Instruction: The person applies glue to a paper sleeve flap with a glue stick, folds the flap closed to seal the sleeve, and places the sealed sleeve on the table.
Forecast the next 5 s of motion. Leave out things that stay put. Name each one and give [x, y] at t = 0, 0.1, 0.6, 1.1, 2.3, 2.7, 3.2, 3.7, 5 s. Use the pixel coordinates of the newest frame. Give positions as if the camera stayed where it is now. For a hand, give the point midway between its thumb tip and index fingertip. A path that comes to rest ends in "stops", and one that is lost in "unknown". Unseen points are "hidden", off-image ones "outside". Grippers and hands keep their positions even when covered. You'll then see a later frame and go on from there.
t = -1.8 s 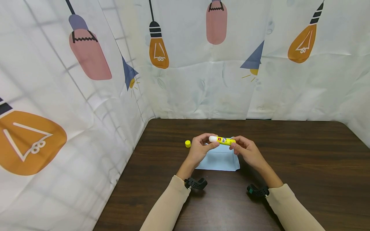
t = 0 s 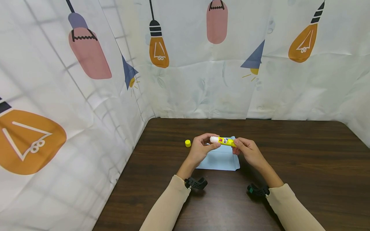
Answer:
yellow glue stick: [223, 141] [223, 141] [224, 141] [224, 141] [226, 143] [227, 143] [229, 144] [231, 144] [237, 148]
left hand: [215, 142] [215, 141] [215, 142] [216, 144] [217, 146] [218, 147] [219, 148] [218, 149] [213, 160]

